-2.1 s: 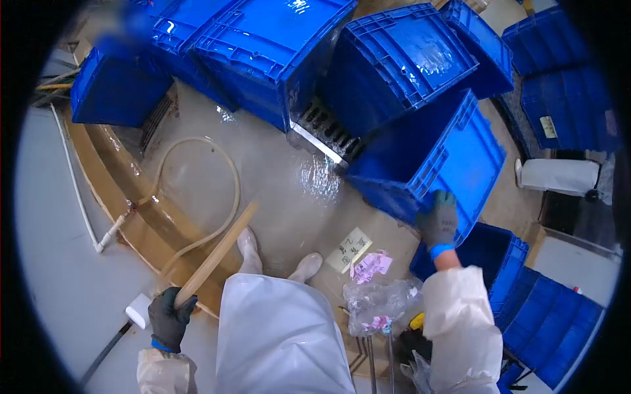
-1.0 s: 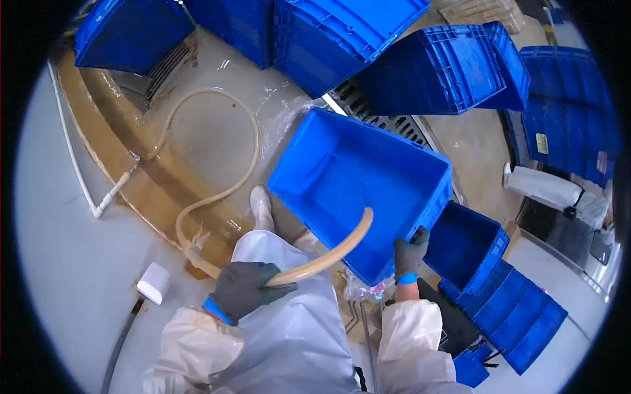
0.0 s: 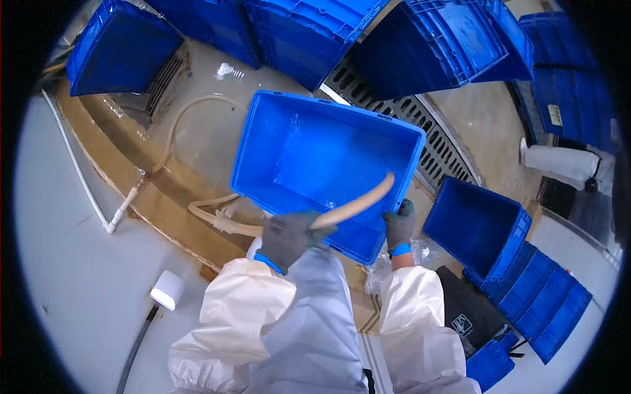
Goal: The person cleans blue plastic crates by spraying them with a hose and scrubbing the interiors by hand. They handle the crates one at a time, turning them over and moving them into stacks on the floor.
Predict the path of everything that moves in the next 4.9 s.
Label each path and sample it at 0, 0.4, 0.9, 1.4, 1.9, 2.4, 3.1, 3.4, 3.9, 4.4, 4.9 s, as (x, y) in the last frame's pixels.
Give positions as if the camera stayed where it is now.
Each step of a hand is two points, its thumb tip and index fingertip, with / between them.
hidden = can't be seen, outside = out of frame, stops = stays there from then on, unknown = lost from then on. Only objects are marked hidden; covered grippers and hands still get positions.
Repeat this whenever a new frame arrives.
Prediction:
beige rubber hose: (340, 214) (298, 199) (241, 162) (249, 178) (227, 221) (234, 214) (389, 296) (409, 301) (358, 251) (350, 235) (383, 268)
blue plastic crate: (327, 172) (328, 175) (384, 168) (368, 199) (350, 224) (359, 230) (359, 237) (352, 232) (355, 222) (390, 207) (360, 147)
left hand: (331, 229)/(315, 224) (292, 220)/(277, 214) (219, 193)/(215, 199) (233, 194)/(227, 201) (212, 235)/(204, 234) (201, 243)/(195, 248) (357, 332)/(331, 321) (387, 331)/(365, 321) (323, 302)/(295, 301) (297, 311)/(273, 307) (340, 335)/(320, 329)
right hand: (386, 215)/(393, 202) (385, 208)/(389, 199) (404, 198)/(407, 191) (368, 274)/(370, 265) (341, 300)/(346, 290) (340, 296)/(338, 292) (335, 298)/(331, 294) (333, 294)/(329, 289) (343, 282)/(339, 276) (423, 272)/(429, 272) (381, 251)/(390, 233)

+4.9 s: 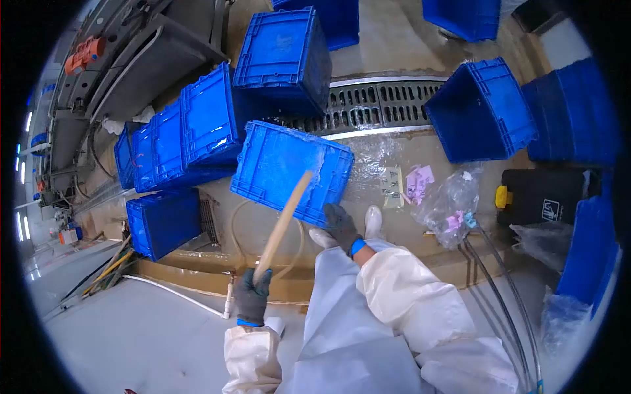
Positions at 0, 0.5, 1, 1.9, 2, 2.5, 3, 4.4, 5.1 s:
beige rubber hose: (278, 231) (328, 264) (342, 270) (261, 262) (245, 256) (207, 238) (213, 243) (311, 239) (239, 245)
blue plastic crate: (293, 173) (286, 172) (286, 172) (286, 172) (286, 172) (284, 167) (296, 168) (325, 188) (314, 173)
left hand: (268, 273)/(263, 274) (326, 291)/(314, 284) (340, 292)/(328, 288) (267, 284)/(264, 284) (254, 280)/(253, 283) (210, 262)/(213, 267) (214, 262)/(217, 265) (307, 245)/(305, 243) (237, 259)/(238, 264)
right hand: (320, 221)/(325, 205) (348, 212)/(327, 225) (362, 217)/(340, 231) (254, 202)/(244, 227) (240, 202)/(231, 227) (282, 214)/(278, 202) (294, 207)/(290, 198) (348, 171)/(347, 162) (317, 197)/(313, 191)

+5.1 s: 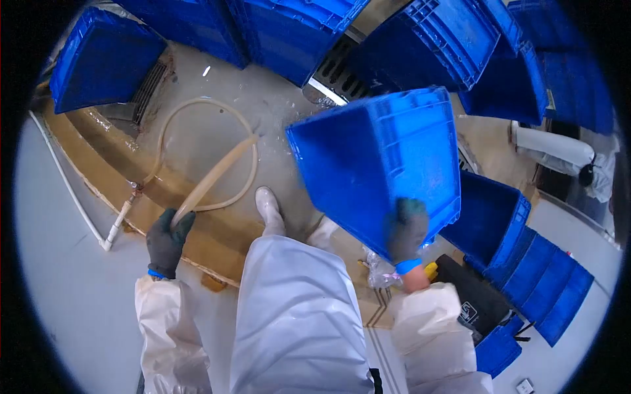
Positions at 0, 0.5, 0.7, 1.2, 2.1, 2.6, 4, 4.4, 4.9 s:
beige rubber hose: (203, 187) (191, 172) (188, 171) (224, 165) (295, 177) (301, 181) (283, 213) (256, 230) (236, 211)
blue plastic crate: (380, 167) (328, 209) (341, 209) (428, 176) (481, 224) (484, 226) (491, 223) stops
blue plastic crate: (424, 47) (424, 47) (424, 47) (424, 47) (424, 47) (424, 47) (436, 36) (429, 40) (396, 108)
left hand: (190, 216)/(182, 219) (167, 217)/(161, 223) (166, 222)/(160, 215) (189, 224)/(180, 213) (273, 222)/(257, 221) (279, 228)/(262, 229) (270, 256)/(254, 258) (246, 273)/(231, 279) (218, 265)/(207, 268)
right hand: (393, 215)/(397, 206) (303, 281)/(303, 275) (309, 280)/(307, 273) (421, 214)/(419, 212) (489, 250)/(490, 248) (482, 248)/(490, 241) (464, 91)/(488, 73) (447, 90)/(450, 76) (433, 192)/(435, 174)

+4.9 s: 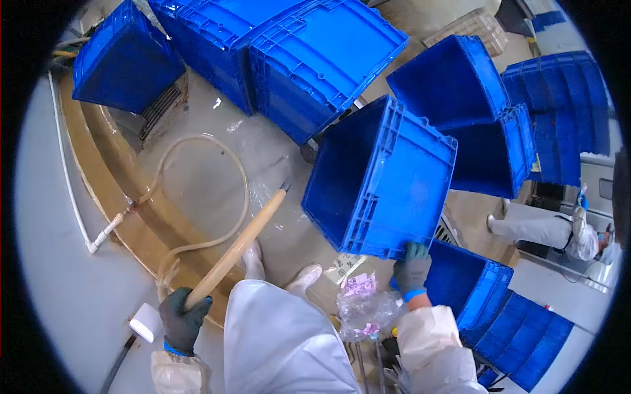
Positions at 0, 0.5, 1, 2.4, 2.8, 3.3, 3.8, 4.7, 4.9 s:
beige rubber hose: (229, 258) (239, 283) (305, 310) (360, 246) (353, 220) (348, 210) (377, 282) (383, 284) (390, 261)
blue plastic crate: (383, 179) (377, 184) (363, 226) (373, 239) (376, 242) (377, 245) (372, 249) stops
left hand: (207, 300)/(196, 301) (222, 316)/(206, 308) (296, 325)/(281, 315) (359, 256)/(344, 254) (354, 228)/(341, 225) (349, 217)/(337, 216) (373, 288)/(363, 282) (381, 287)/(369, 281) (389, 267)/(378, 263)
right hand: (404, 260)/(408, 244) (342, 219)/(371, 195) (388, 287)/(412, 267) (408, 292)/(427, 279) (409, 294)/(427, 281) (406, 298)/(419, 293) (390, 307)/(402, 300) (386, 310)/(397, 301) (387, 310)/(397, 301)

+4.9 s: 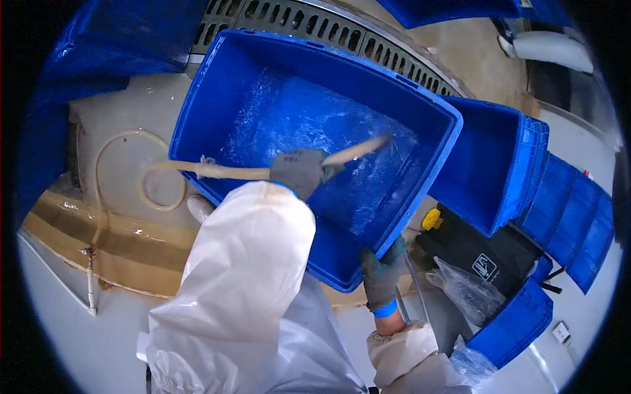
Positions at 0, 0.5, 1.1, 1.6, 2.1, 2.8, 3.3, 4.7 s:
beige rubber hose: (341, 158) (346, 165) (258, 189) (244, 165) (245, 158) (245, 160) (256, 161) (128, 227)
blue plastic crate: (315, 153) (324, 155) (311, 132) (305, 125) (295, 123) (292, 123) (300, 120) (332, 100)
left hand: (341, 171)/(323, 169) (337, 179)/(320, 177) (252, 204)/(237, 200) (229, 177)/(216, 174) (227, 171)/(216, 164) (226, 172)/(216, 165) (245, 169)/(240, 163) (118, 275)/(112, 272)
right hand: (363, 252)/(380, 228) (364, 251)/(383, 229) (374, 206)/(379, 189) (335, 149)/(349, 138) (329, 130)/(343, 126) (314, 108)/(328, 99) (376, 175)/(394, 166) (407, 161)/(429, 127)

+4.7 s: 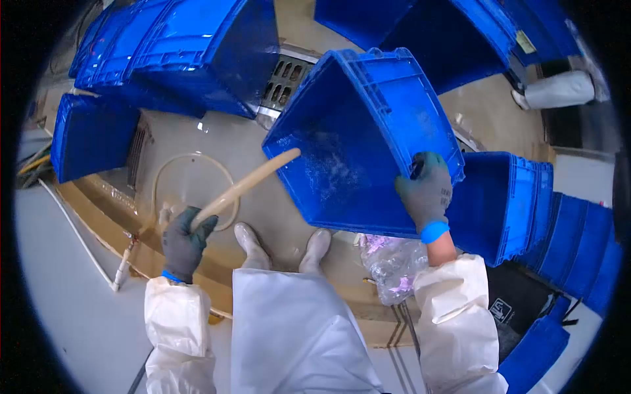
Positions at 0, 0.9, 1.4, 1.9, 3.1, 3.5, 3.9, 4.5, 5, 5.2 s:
beige rubber hose: (235, 192) (130, 200) (123, 207) (117, 218) (183, 215) (220, 206) (165, 225) (234, 342) (266, 351) (259, 354)
blue plastic crate: (365, 146) (269, 217) (249, 231) (262, 225) (304, 217) (330, 196) (306, 164) (298, 170) stops
left hand: (213, 219)/(205, 218) (117, 218)/(118, 218) (102, 230)/(103, 235) (72, 259)/(78, 260) (121, 264)/(111, 256) (141, 264)/(134, 252) (121, 286)/(116, 279) (216, 375)/(199, 356) (242, 380)/(225, 363) (231, 386)/(213, 364)
right hand: (403, 177)/(415, 159) (234, 294)/(243, 281) (217, 301)/(222, 290) (222, 302)/(225, 291) (260, 279)/(260, 271) (284, 253)/(293, 241) (236, 200)/(250, 187) (293, 284)/(266, 286) (323, 307)/(298, 304) (319, 310)/(291, 307)

